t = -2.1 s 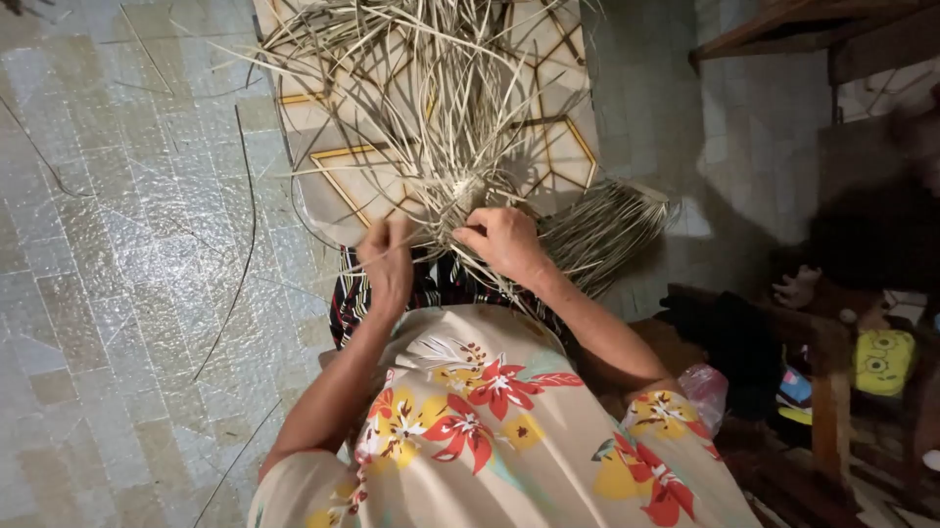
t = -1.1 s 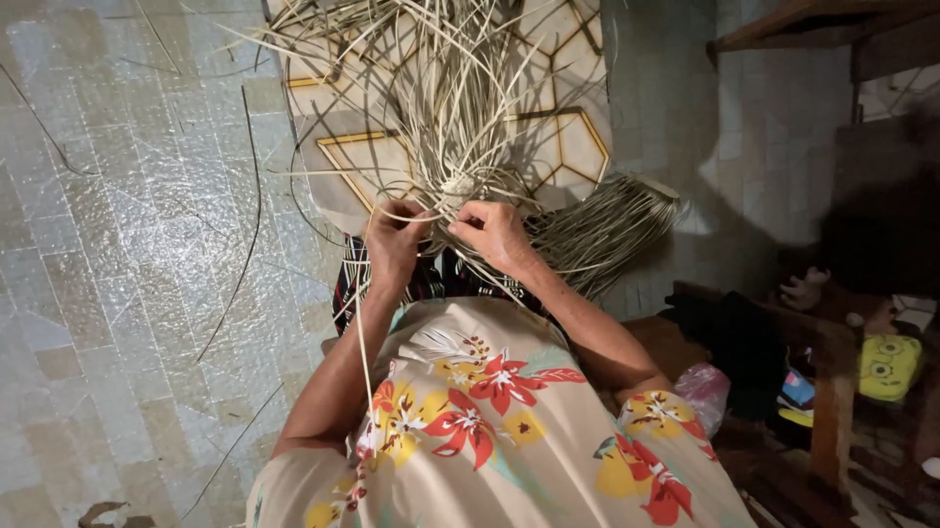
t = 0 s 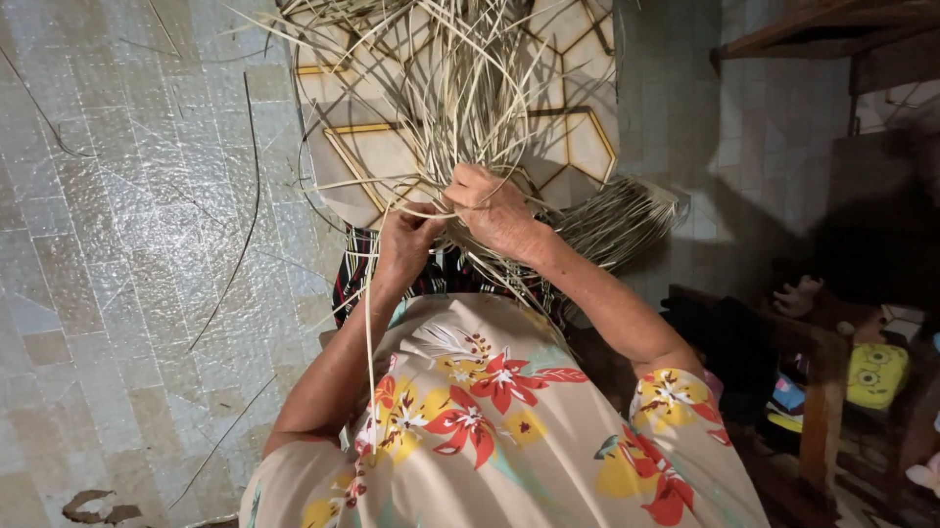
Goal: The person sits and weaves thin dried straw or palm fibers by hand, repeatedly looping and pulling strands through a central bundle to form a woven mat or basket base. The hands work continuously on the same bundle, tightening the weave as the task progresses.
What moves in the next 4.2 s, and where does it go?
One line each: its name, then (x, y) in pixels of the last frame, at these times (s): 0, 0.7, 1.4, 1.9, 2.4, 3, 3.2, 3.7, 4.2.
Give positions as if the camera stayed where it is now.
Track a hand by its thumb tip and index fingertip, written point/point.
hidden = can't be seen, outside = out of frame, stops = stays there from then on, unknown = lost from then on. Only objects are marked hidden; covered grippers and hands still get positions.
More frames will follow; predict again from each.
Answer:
partly woven straw bundle: (452, 188) (453, 190) (458, 186) (464, 187) (466, 194) (462, 191) (458, 190) (464, 193) (471, 195)
right hand: (455, 206)/(462, 208) (440, 206)/(445, 216) (442, 190)/(447, 203) (450, 224)/(444, 226) (466, 229)/(465, 222) (448, 197)/(427, 182) (459, 201)/(453, 195) (462, 222)/(485, 232) (480, 224)/(480, 227)

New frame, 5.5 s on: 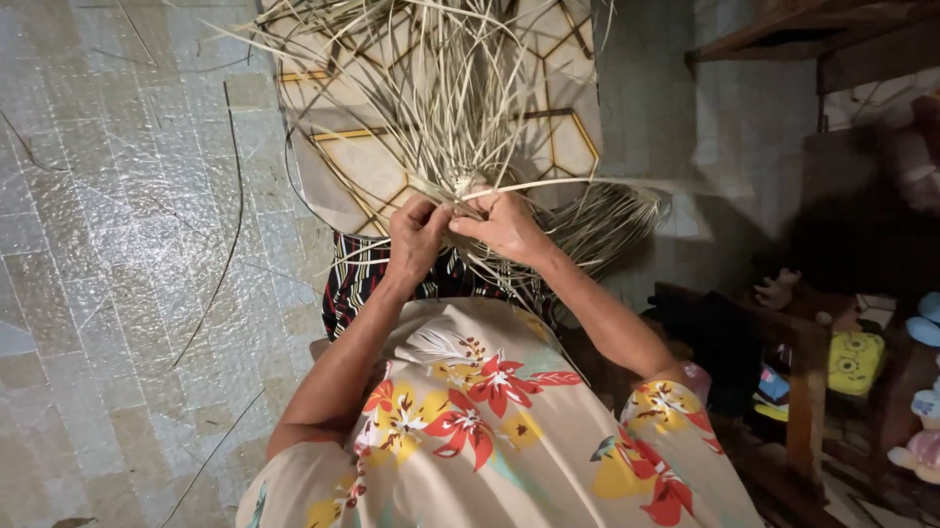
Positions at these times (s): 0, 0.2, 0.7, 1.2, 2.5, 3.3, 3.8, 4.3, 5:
partly woven straw bundle: (460, 194) (462, 196) (463, 197) (459, 196) (479, 200) (468, 204) (471, 204) (464, 198) (474, 201)
left hand: (447, 207)/(442, 220) (452, 204)/(448, 219) (461, 214)/(454, 223) (456, 216)/(443, 230) (461, 212)/(449, 223) (373, 157)/(384, 179) (466, 211)/(452, 220) (478, 217)/(469, 224) (460, 196)/(452, 224)
right hand: (453, 230)/(466, 231) (470, 204)/(487, 211) (467, 225)/(472, 234) (458, 208)/(473, 190) (448, 304)/(432, 288) (489, 259)/(489, 261) (473, 240)/(488, 251) (462, 208)/(464, 206) (468, 229)/(471, 236)

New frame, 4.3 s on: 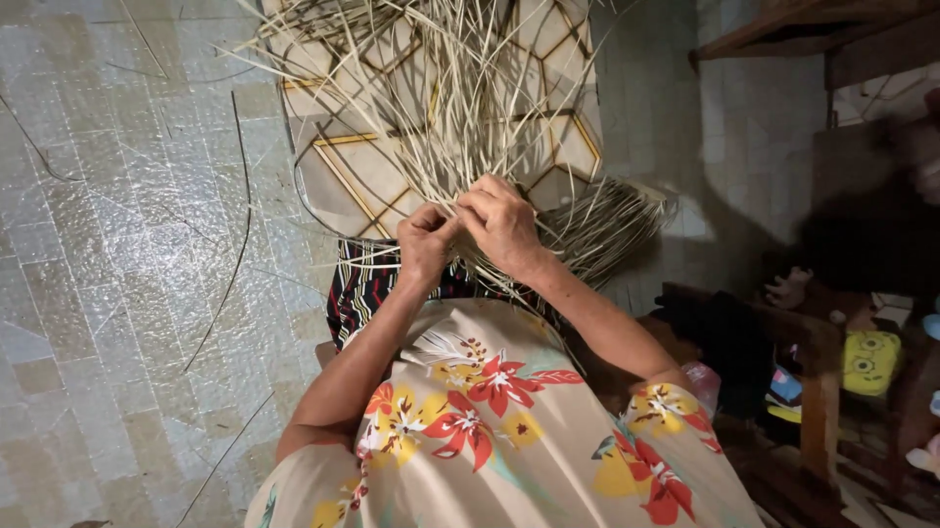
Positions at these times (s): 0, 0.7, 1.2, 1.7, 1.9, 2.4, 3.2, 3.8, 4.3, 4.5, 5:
left hand: (475, 218)/(466, 225) (457, 198)/(449, 226) (444, 218)/(434, 224) (450, 224)/(450, 229) (452, 225)/(451, 229) (446, 227)/(447, 225) (463, 223)/(463, 219) (467, 215)/(469, 219) (462, 224)/(459, 220) (458, 229)/(455, 229) (452, 217)/(454, 224)
right hand: (460, 209)/(462, 208) (466, 231)/(470, 237) (454, 231)/(461, 237) (452, 225)/(455, 236) (472, 208)/(473, 207) (448, 218)/(455, 216) (451, 219)/(452, 214) (473, 237)/(478, 233) (478, 226)/(461, 225) (467, 203)/(442, 191) (462, 239)/(466, 231)

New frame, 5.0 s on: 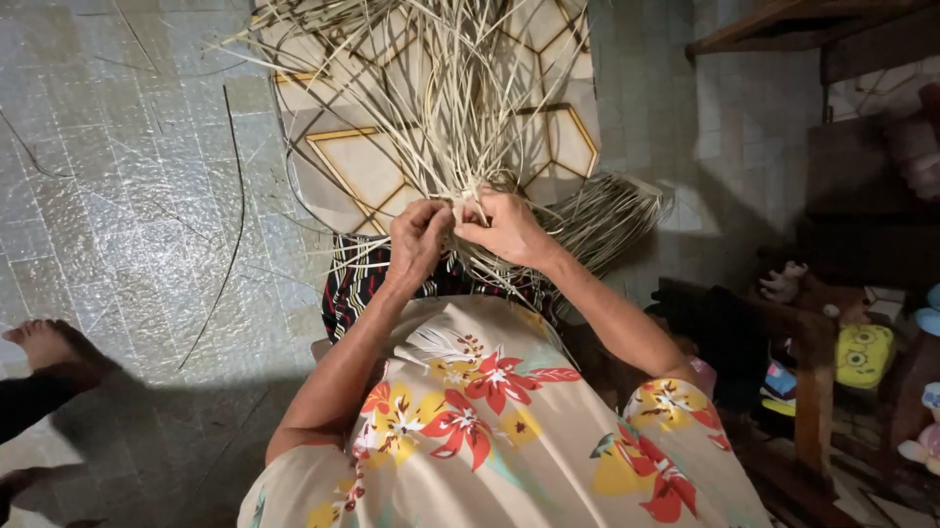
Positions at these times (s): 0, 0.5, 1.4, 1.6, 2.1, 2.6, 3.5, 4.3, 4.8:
right hand: (459, 236)/(463, 227) (473, 234)/(476, 227) (466, 206)/(451, 204) (455, 207)/(452, 191) (450, 202)/(462, 197) (467, 224)/(494, 230) (469, 231)/(473, 220) (455, 204)/(471, 198) (459, 218)/(483, 213)

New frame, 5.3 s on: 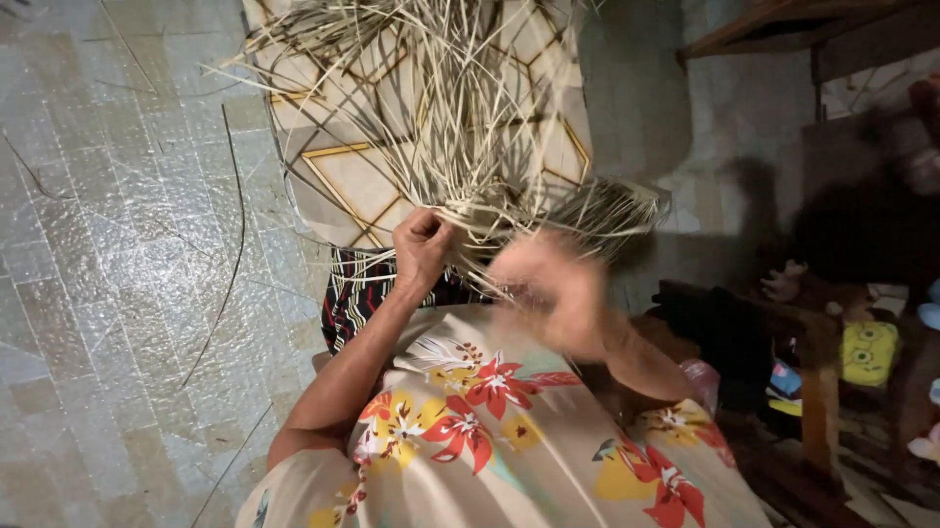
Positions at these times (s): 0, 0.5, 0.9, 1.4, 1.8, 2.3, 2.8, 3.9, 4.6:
left hand: (453, 222)/(451, 229) (447, 216)/(445, 209) (326, 118)/(314, 121) (466, 235)/(454, 244) (494, 238)/(474, 245) (483, 229)/(469, 249) (477, 223)/(464, 251) (457, 244)/(451, 254) (456, 243)/(451, 250)
right hand: (487, 319)/(487, 274) (471, 264)/(481, 255) (479, 262)/(482, 274) (469, 261)/(487, 278) (476, 234)/(463, 220) (405, 280)/(413, 283) (470, 244)/(475, 254) (458, 239)/(459, 252) (452, 243)/(457, 239)

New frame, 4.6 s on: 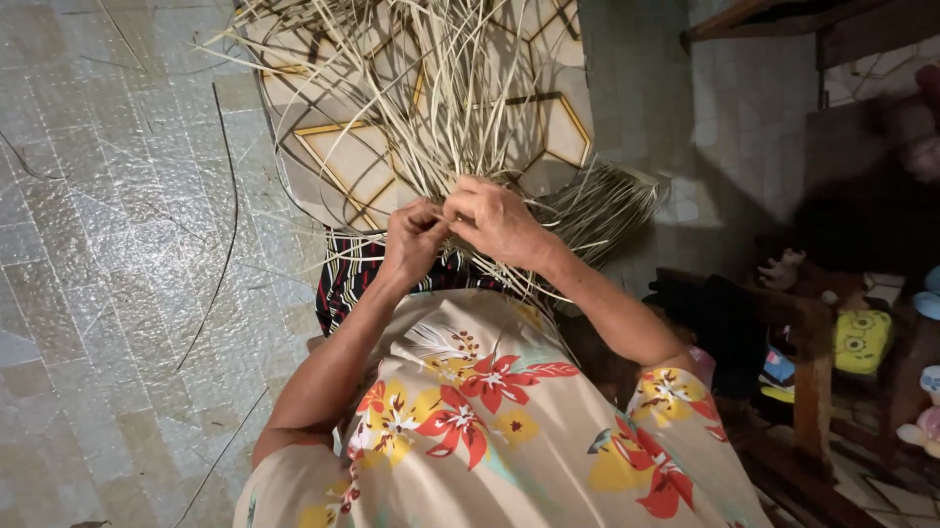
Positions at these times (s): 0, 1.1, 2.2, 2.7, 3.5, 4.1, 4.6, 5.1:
left hand: (454, 227)/(449, 234) (459, 217)/(461, 216) (478, 221)/(474, 219) (460, 219)/(457, 227) (467, 207)/(465, 220) (484, 213)/(477, 225) (467, 216)/(462, 225) (466, 208)/(460, 219)
right hand: (450, 227)/(455, 222) (457, 217)/(461, 214) (486, 213)/(470, 212) (463, 202)/(465, 199) (474, 228)/(486, 226) (481, 223)/(484, 220) (482, 211)/(469, 204) (466, 207)/(477, 201)

